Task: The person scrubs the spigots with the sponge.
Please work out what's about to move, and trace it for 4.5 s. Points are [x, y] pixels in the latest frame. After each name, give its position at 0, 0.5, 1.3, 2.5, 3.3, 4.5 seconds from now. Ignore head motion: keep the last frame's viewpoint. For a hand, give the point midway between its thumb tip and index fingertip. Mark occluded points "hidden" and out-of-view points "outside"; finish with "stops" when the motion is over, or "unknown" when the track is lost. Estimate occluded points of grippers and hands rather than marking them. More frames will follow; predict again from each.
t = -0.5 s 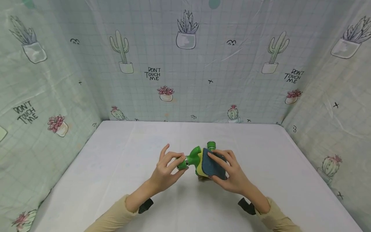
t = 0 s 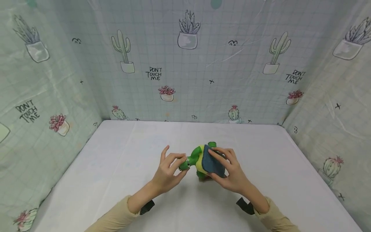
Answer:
green spigot: [195, 159] [194, 156] [185, 162] [192, 166] [194, 165] [195, 156]
yellow and blue sponge: [212, 162] [211, 165] [204, 174] [211, 169] stops
left hand: [187, 164] [186, 158] [187, 161] [192, 169] [193, 167] [188, 157]
right hand: [208, 164] [207, 169] [198, 177] [207, 173] [203, 173] [206, 171]

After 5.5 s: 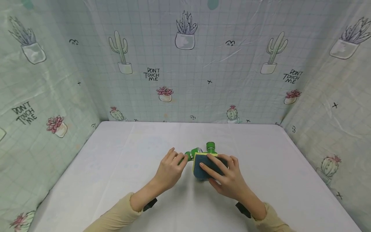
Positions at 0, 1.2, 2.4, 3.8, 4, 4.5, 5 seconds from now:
green spigot: [191, 156] [189, 159] [192, 166] [192, 172] stops
yellow and blue sponge: [208, 167] [210, 161] [210, 166] [210, 165] [211, 166] [215, 165] [212, 166]
left hand: [183, 159] [186, 165] [187, 164] [186, 167] [185, 165] stops
right hand: [202, 172] [205, 162] [210, 173] [205, 173] [206, 174] stops

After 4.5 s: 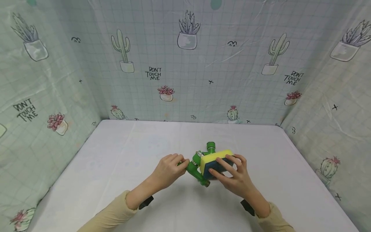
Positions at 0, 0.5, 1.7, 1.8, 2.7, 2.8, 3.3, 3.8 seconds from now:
green spigot: [194, 169] [193, 170] [189, 161] [189, 161] [177, 150] [176, 148] [175, 149] [175, 151]
yellow and blue sponge: [216, 164] [213, 165] [212, 160] [212, 160] [237, 157] [239, 157] [243, 159] [245, 160]
left hand: [186, 165] [185, 163] [179, 153] [179, 153] [170, 152] [170, 151] [169, 152] [169, 155]
right hand: [212, 173] [209, 174] [210, 163] [210, 163] [235, 160] [236, 160] [241, 162] [240, 162]

